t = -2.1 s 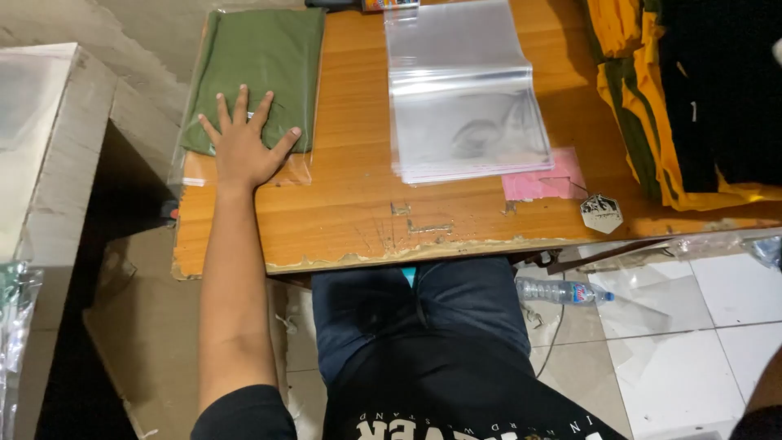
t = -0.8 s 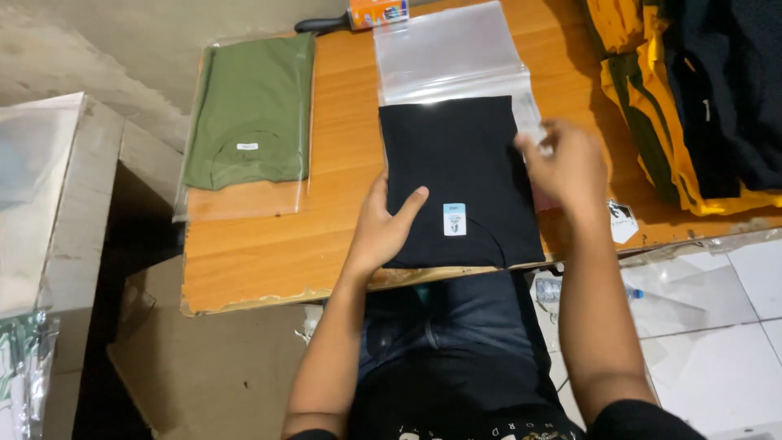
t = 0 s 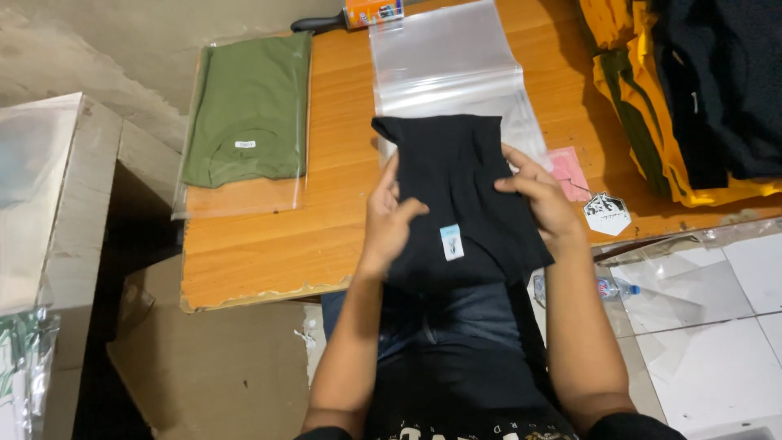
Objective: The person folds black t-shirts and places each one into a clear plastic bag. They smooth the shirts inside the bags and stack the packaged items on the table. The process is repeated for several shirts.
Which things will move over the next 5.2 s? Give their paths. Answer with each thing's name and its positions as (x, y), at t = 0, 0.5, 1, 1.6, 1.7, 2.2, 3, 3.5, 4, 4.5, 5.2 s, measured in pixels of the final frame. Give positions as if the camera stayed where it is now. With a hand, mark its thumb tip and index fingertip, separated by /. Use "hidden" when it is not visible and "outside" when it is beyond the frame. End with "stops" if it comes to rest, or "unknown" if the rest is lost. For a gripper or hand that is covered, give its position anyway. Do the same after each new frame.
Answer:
black folded t-shirt: (458, 198) (477, 203) (491, 201) (480, 244) (476, 242) (504, 258) (561, 223) (569, 227) (585, 240) (590, 237) (579, 238)
clear plastic bag: (450, 86) (450, 86) (450, 86) (450, 86) (450, 86) (450, 86) (441, 109) (430, 116) (420, 119) (416, 122) (421, 112)
left hand: (424, 206)/(397, 148) (469, 237)/(451, 153) (465, 208)/(469, 150) (435, 169)/(433, 142) (446, 171)/(436, 142) (495, 180)/(476, 131) (431, 164)/(433, 168) (419, 150)/(429, 139) (412, 145)/(414, 145) (421, 152)/(422, 160) (420, 157)/(434, 147)
right hand: (501, 186)/(493, 145) (463, 203)/(465, 143) (482, 220)/(489, 154) (499, 259)/(484, 206) (493, 267)/(479, 212) (506, 225)/(502, 193) (532, 208)/(518, 200) (529, 210)/(516, 201) (527, 212)/(513, 201) (522, 215)/(508, 201) (524, 207)/(510, 189)

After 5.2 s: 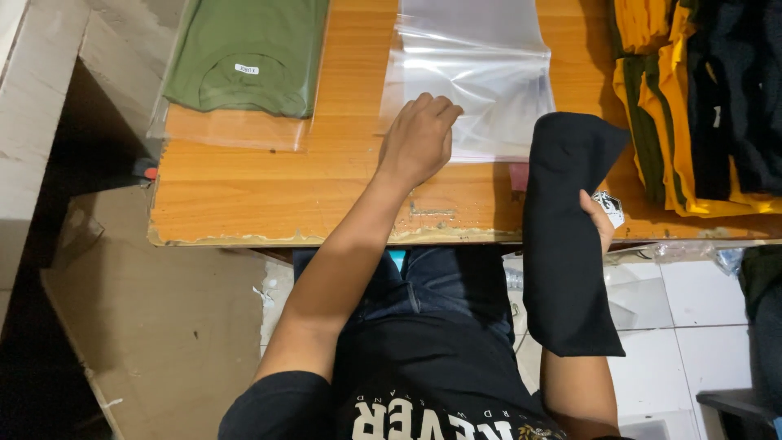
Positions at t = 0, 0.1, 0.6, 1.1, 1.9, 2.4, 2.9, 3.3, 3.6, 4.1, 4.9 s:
black folded t-shirt: (567, 235) (566, 235) (556, 237) (503, 214) (498, 197) (497, 200) (492, 203) (483, 197) (479, 194) (486, 184) (492, 153)
clear plastic bag: (468, 71) (466, 72) (473, 65) (482, 62) (493, 81) (527, 77) (514, 87) (505, 95) (503, 108) (500, 135) (498, 129)
left hand: (444, 123)/(458, 116) (438, 120)/(455, 113) (440, 90)/(466, 63) (432, 90)/(495, 15) (505, 111)/(512, 100) (491, 92)/(474, 52) (485, 126)/(428, 73) (488, 138)/(420, 93) (484, 149)/(409, 93) (497, 204)/(445, 127) (497, 229)/(443, 154)
right hand: (539, 192)/(524, 173) (538, 192)/(525, 172) (537, 186)/(524, 163) (517, 170)/(515, 128) (499, 144)/(503, 113) (513, 150)/(515, 118) (510, 155)/(513, 121) (503, 156)/(513, 123) (505, 156)/(509, 132) (527, 147)/(538, 127) (536, 124)/(530, 109)

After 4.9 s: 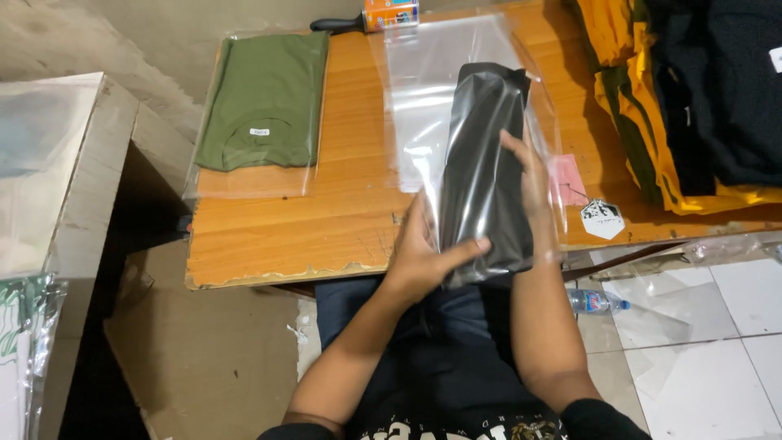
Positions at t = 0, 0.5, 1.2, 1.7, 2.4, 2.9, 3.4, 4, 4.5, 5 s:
black folded t-shirt: (485, 174) (491, 161) (493, 197) (491, 194) (478, 195) (474, 200) (467, 200) (467, 191) (459, 189) (461, 183)
clear plastic bag: (479, 153) (487, 163) (503, 179) (495, 188) (476, 187) (471, 191) (464, 191) (465, 183) (456, 181) (458, 177)
left hand: (474, 245)/(425, 183) (517, 273)/(447, 175) (441, 153)/(444, 163) (429, 147)/(434, 157) (404, 162)/(406, 172) (399, 173)/(401, 174) (393, 160)/(398, 171) (387, 159)/(393, 169) (381, 158)/(385, 169) (375, 159)/(383, 169)
right hand: (521, 143)/(515, 129) (521, 126)/(510, 118) (489, 149)/(504, 91) (468, 155)/(481, 104) (443, 219)/(437, 195) (418, 205)/(452, 160) (416, 212)/(444, 160) (409, 159)/(455, 116) (400, 164)/(423, 108) (428, 225)/(483, 170)

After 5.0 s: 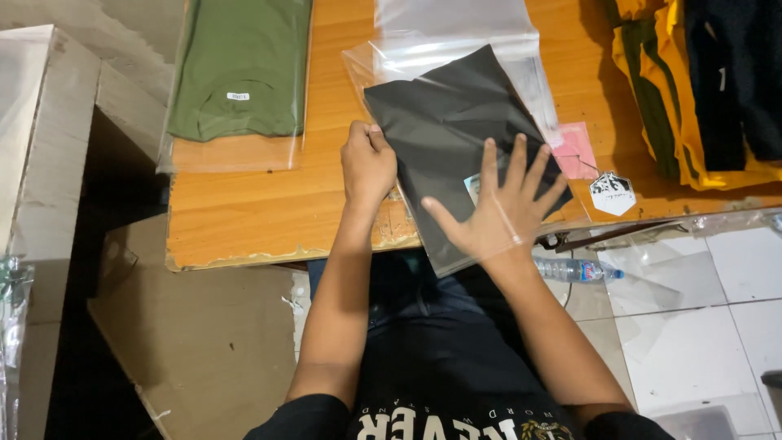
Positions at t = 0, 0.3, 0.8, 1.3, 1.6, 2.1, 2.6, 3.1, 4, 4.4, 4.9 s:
black folded t-shirt: (464, 156) (466, 157) (451, 160) (446, 165) (442, 170) (443, 177) (453, 153) (464, 31) outside (458, 86) (451, 111)
clear plastic bag: (461, 149) (462, 150) (447, 144) (442, 150) (440, 154) (441, 162) (453, 147) (466, 5) outside (456, 106) (454, 143)
left hand: (369, 129)/(378, 139) (369, 129)/(378, 136) (361, 118)/(368, 126) (358, 208)/(368, 194) (368, 257)/(376, 235) (367, 250)/(374, 241) (367, 187)/(373, 185) outside outside (353, 148)/(359, 153) (383, 160)/(368, 151)
right hand: (428, 203)/(490, 142) (418, 231)/(487, 139) (446, 269)/(498, 194) (566, 231)/(557, 208) (536, 245)/(519, 227) (532, 233)/(524, 238) (564, 172)/(564, 174) outside outside (581, 144)/(572, 145) (543, 156)/(542, 141)

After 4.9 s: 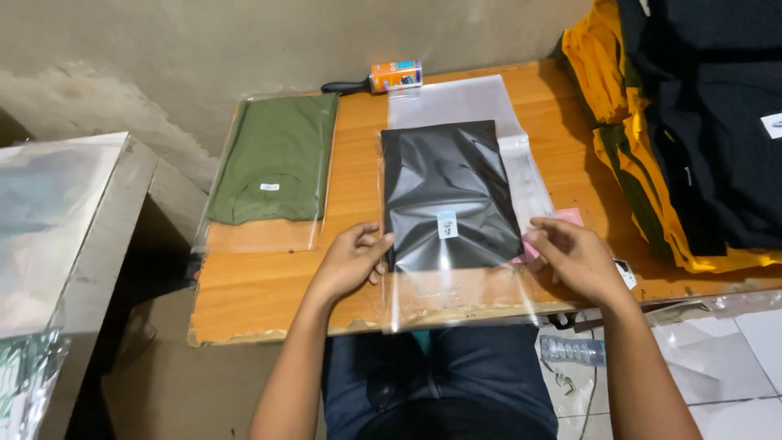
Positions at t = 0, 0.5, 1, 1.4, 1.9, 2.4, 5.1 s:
black folded t-shirt: (448, 196) (428, 182) (274, 168) (271, 167) (276, 153) stops
clear plastic bag: (452, 222) (430, 206) (271, 190) (270, 186) (276, 172) (270, 172) (270, 172)
black folded t-shirt: (731, 159) (731, 159) (731, 159) (731, 159) (731, 159) (731, 159) (602, 150)
left hand: (390, 237)/(377, 228) (385, 202)/(378, 182) (230, 202)/(211, 190) (223, 202)/(205, 194) (224, 189)/(207, 189) (193, 196)/(181, 202) (496, 185)/(510, 179)
right hand: (534, 234)/(533, 220) (487, 200)/(486, 200) (329, 195)/(339, 181) (320, 202)/(333, 175) (325, 179)/(334, 162) (332, 200)/(335, 176) (654, 57)/(727, 90)

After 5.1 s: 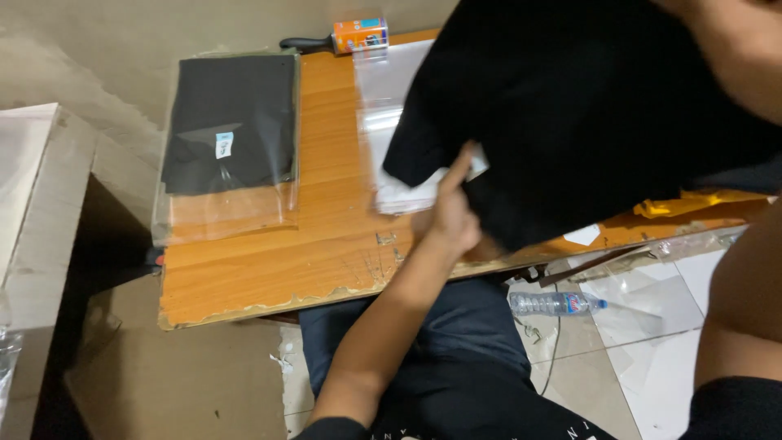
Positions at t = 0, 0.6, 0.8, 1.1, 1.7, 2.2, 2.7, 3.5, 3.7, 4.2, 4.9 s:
black folded t-shirt: (568, 110) (440, 182) (439, 179) (439, 175) (433, 179) (434, 181) (437, 182) (445, 203) (456, 210) (456, 240) (533, 233)
left hand: (468, 149)/(481, 143) (436, 273)/(434, 254) (457, 292)/(455, 266) (389, 175)/(371, 160) (389, 173)/(370, 168) (389, 167)/(380, 151) (412, 169)/(395, 131) (457, 155)/(452, 134) (448, 147)/(448, 101) (427, 148)/(408, 126) (407, 210)/(407, 171)
right hand: (617, 12)/(682, 46) (427, 110)/(419, 91) (460, 104)/(461, 84) (494, 140)/(504, 134) (472, 169)/(497, 164) (471, 163)/(492, 141) (454, 158)/(459, 125) (445, 216)/(442, 149) (461, 211)/(448, 158) (483, 253)/(464, 200) (521, 190)/(514, 173)

